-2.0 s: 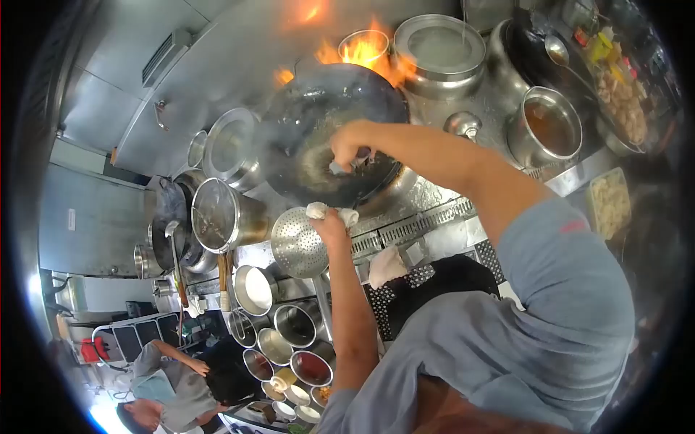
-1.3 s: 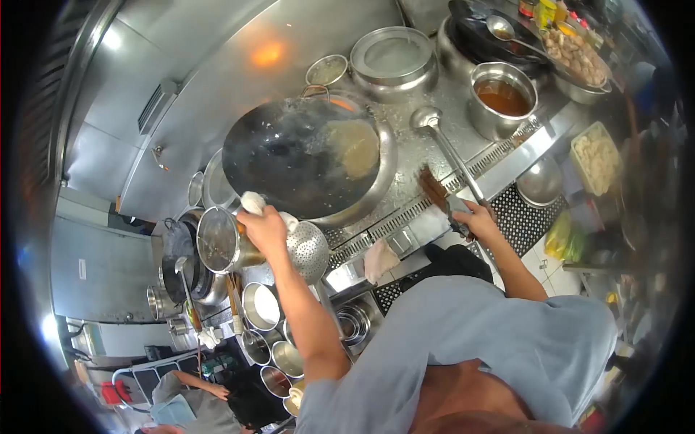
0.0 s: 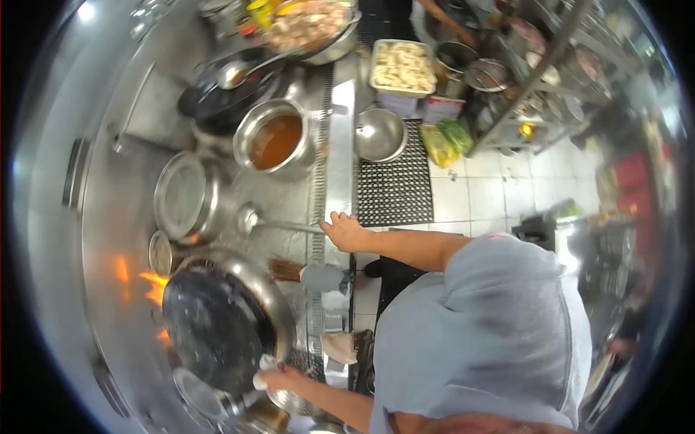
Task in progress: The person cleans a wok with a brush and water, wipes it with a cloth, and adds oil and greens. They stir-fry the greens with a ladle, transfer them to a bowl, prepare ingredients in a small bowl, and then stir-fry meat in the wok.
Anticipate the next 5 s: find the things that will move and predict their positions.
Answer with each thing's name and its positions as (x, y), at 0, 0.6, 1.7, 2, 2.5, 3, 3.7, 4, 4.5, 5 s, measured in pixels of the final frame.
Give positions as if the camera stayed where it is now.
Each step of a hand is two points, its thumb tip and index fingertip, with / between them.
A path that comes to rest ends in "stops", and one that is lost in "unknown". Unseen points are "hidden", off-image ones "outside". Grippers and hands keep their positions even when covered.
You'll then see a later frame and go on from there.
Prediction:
bamboo wok brush: (307, 275) (307, 275) (307, 275) (307, 275) (218, 280) (211, 315) (213, 371) (218, 336) (235, 369) (233, 352)
long steel ladle: (285, 226) (194, 172) (236, 254) (277, 236) (291, 246) stops
white cloth: (266, 372) (269, 374) (330, 394) (342, 383) (349, 403) (397, 406) (370, 409) (332, 405) (266, 366) (267, 366)
left hand: (256, 369)/(258, 369) (262, 372)/(262, 370) (321, 405)/(314, 389) (330, 391)/(326, 375) (339, 412)/(334, 398) (392, 419)/(386, 407) (366, 426)/(362, 404) (327, 423)/(325, 401) (262, 366)/(266, 367) (264, 365)/(265, 367)
right hand: (337, 239)/(326, 224) (220, 182)/(220, 176) (293, 275)/(272, 260) (329, 252)/(307, 235) (230, 291)/(211, 278) (213, 325)/(212, 323) (222, 380)/(213, 367) (212, 342)/(212, 337) (238, 360)/(232, 359) (239, 346)/(235, 345)

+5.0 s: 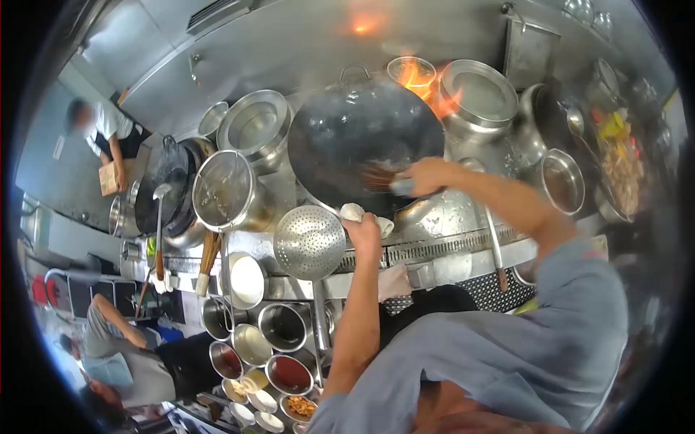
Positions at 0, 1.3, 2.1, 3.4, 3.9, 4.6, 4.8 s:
large black wok: (366, 148) (402, 115) (368, 147) (374, 160) (370, 146) stops
bamboo wok brush: (389, 181) (402, 199) (369, 118) (479, 119) (457, 237) stops
long steel ladle: (490, 226) (490, 226) (490, 226) (490, 226) (486, 213) (596, 222) (602, 218)
white cloth: (364, 217) (384, 181) (364, 218) (371, 233) (402, 274) (421, 357) (418, 368)
left hand: (370, 216)/(358, 214) (393, 203)/(373, 171) (368, 215)/(354, 217) (374, 229)/(370, 223) (390, 267)/(403, 255) (435, 359)/(422, 357) (432, 354)/(421, 356)
right hand: (412, 192)/(401, 184) (433, 238)/(426, 193) (380, 145)/(378, 126) (487, 161)/(496, 132) (500, 263)/(505, 253) (597, 260)/(592, 253) (602, 262)/(595, 254)

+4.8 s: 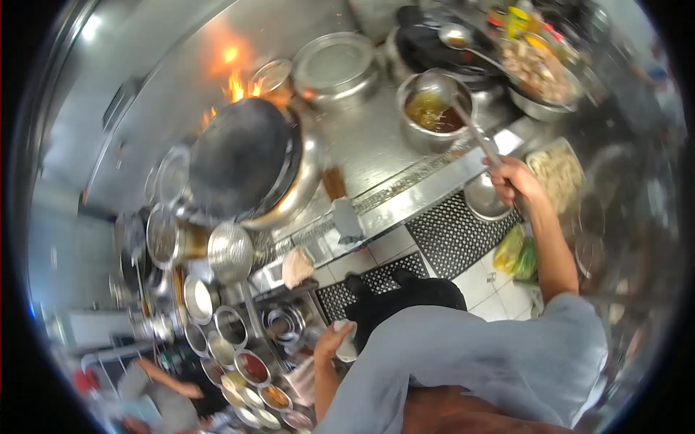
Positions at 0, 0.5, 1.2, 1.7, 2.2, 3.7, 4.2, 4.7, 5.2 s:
long steel ladle: (465, 119) (294, 167) (252, 204) (252, 204) (252, 204) (252, 204) (252, 204) (241, 194) (248, 179)
white cloth: (345, 340) (379, 384) (381, 423) outside outside outside (307, 421) hidden hidden
steel mixing bowl: hidden hidden hidden outside outside outside (253, 396) (160, 186) (159, 190)
leafy greens: hidden hidden hidden outside outside outside (254, 378) (222, 170) (240, 176)
left hand: (351, 324)/(350, 327) (380, 371)/(381, 376) (385, 420)/(377, 421) outside outside outside (282, 420)/(282, 415) (179, 201)/(161, 189) (173, 223)/(158, 233)
right hand: (495, 172)/(486, 165) (350, 175)/(340, 168) (290, 385)/(277, 386) outside outside outside (236, 286)/(217, 260) (255, 210)/(254, 203) (298, 190)/(289, 177)

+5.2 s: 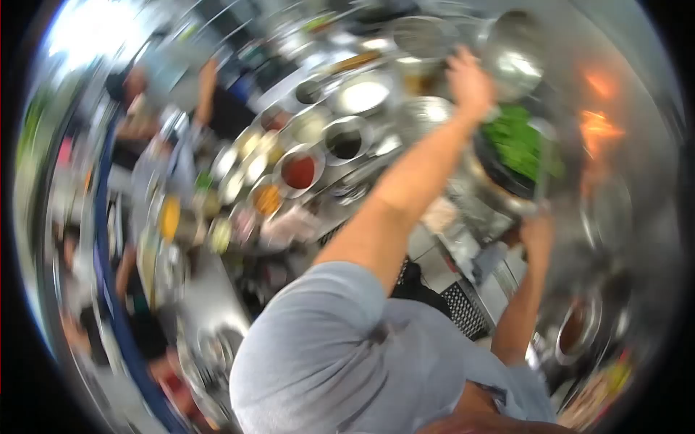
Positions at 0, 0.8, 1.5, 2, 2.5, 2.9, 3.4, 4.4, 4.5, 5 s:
large black wok: (521, 152) (521, 152) (521, 152) (521, 152) (521, 152) (521, 152) (521, 152) (527, 141) (529, 139) (529, 132)
long steel ladle: (542, 174) (442, 217) (442, 217) (442, 217) (442, 217) (442, 217) (564, 189) (540, 200) (536, 190) (537, 181)
white cloth: hidden (168, 251) (154, 242) (192, 298) (231, 281) (287, 257) (400, 202) (493, 173) (492, 176) (482, 175)
steel mixing bowl: (513, 56) (152, 220) (144, 218) (154, 214) stops
leafy greens: (517, 141) (517, 141) (517, 141) (517, 141) (517, 141) (517, 141) (517, 141) (527, 138) (532, 133) (525, 139)
wide empty steel bowl: (167, 273) (167, 273) (164, 279) (162, 284) (144, 291) hidden hidden hidden hidden (172, 272)
left hand: (476, 74)/(457, 52) (156, 244)/(163, 242) (141, 238)/(146, 237) (177, 293)/(181, 291) (164, 298)/(165, 298) (178, 276)/(182, 271) (378, 179)/(402, 181) (500, 157)/(502, 159) (496, 170)/(499, 170) (488, 161)/(490, 170)
right hand: (526, 220)/(536, 208) (260, 206)/(261, 202) (269, 202)/(266, 194) (264, 196)/(263, 192) (279, 176)/(284, 174) (517, 141)/(523, 135) (520, 247)/(530, 239) (529, 285)/(536, 265) (524, 254)/(535, 234) (520, 246)/(537, 230)

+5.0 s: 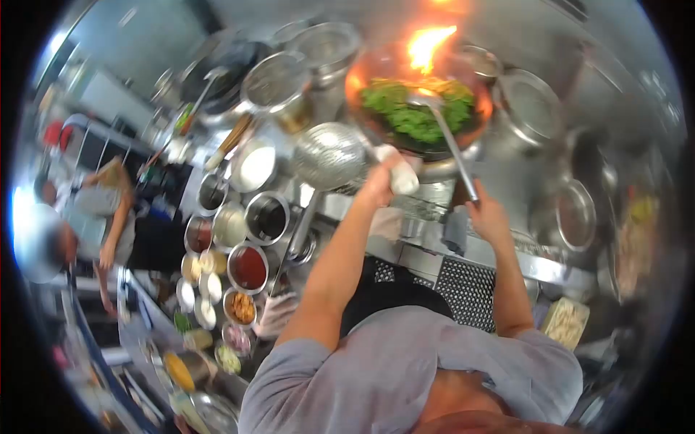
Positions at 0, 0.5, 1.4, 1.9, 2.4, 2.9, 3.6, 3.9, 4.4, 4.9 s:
long steel ladle: (451, 141) (443, 145) (443, 145) (443, 145) (443, 145) (443, 145) (443, 145) (445, 140) (464, 165) (451, 142)
white cloth: (399, 170) (293, 344) (260, 363) (265, 363) (282, 343) (311, 335) (282, 332) (323, 272) (405, 165) (400, 165)
small metal spoon: (207, 300) (207, 300) (187, 260) (189, 249) (191, 205) (379, 123) hidden hidden hidden hidden
left hand: (396, 155)/(403, 160) (288, 336)/(297, 333) (252, 358)/(261, 353) (258, 357)/(266, 354) (282, 336)/(287, 332) (312, 330)/(316, 326) (283, 334)/(288, 320) (299, 257)/(323, 247) (409, 157)/(411, 155) (402, 164)/(406, 162)
right hand: (472, 205)/(478, 181) (234, 300)/(220, 287) (177, 255)/(182, 252) (182, 238)/(184, 239) (214, 174)/(214, 178) (411, 128)/(409, 123) (221, 296)/(218, 288) (464, 201)/(477, 174) (491, 219)/(491, 191) (471, 196)/(471, 171)

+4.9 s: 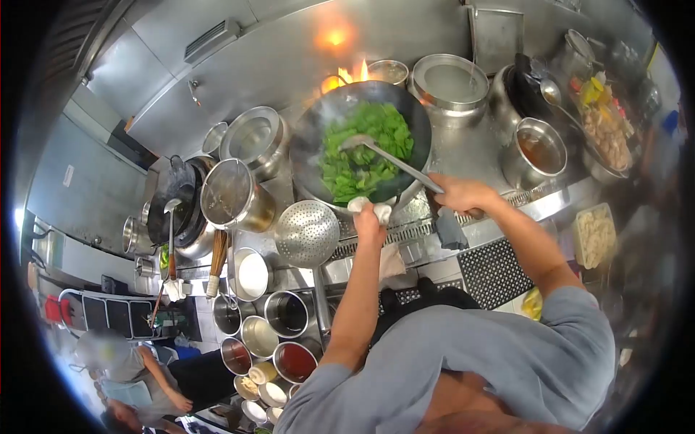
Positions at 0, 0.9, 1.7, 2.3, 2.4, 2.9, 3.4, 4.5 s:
long steel ladle: (400, 165) (415, 165) (411, 173) (400, 183) (388, 183) (498, 84) (504, 84) (402, 163)
white cloth: (370, 209) (370, 236) (367, 204) (372, 226) (361, 203) (363, 278) (352, 285) (362, 203)
leafy greens: (366, 151) (352, 130) (360, 142) (359, 148) (360, 157) (366, 151) (366, 151) (357, 161)
left hand: (371, 208)/(373, 203) (368, 221)/(364, 213) (366, 197)/(369, 194) (371, 216)/(367, 210) (364, 200)/(365, 197) (353, 278)/(360, 273) (343, 280)/(348, 275) (353, 192)/(362, 193)
right hand: (441, 201)/(430, 179) (475, 217)/(465, 188) (459, 203)/(449, 178) (435, 243)/(437, 223) (422, 241)/(424, 223) (500, 92)/(500, 94) (508, 88)/(506, 90) (435, 198)/(425, 180)

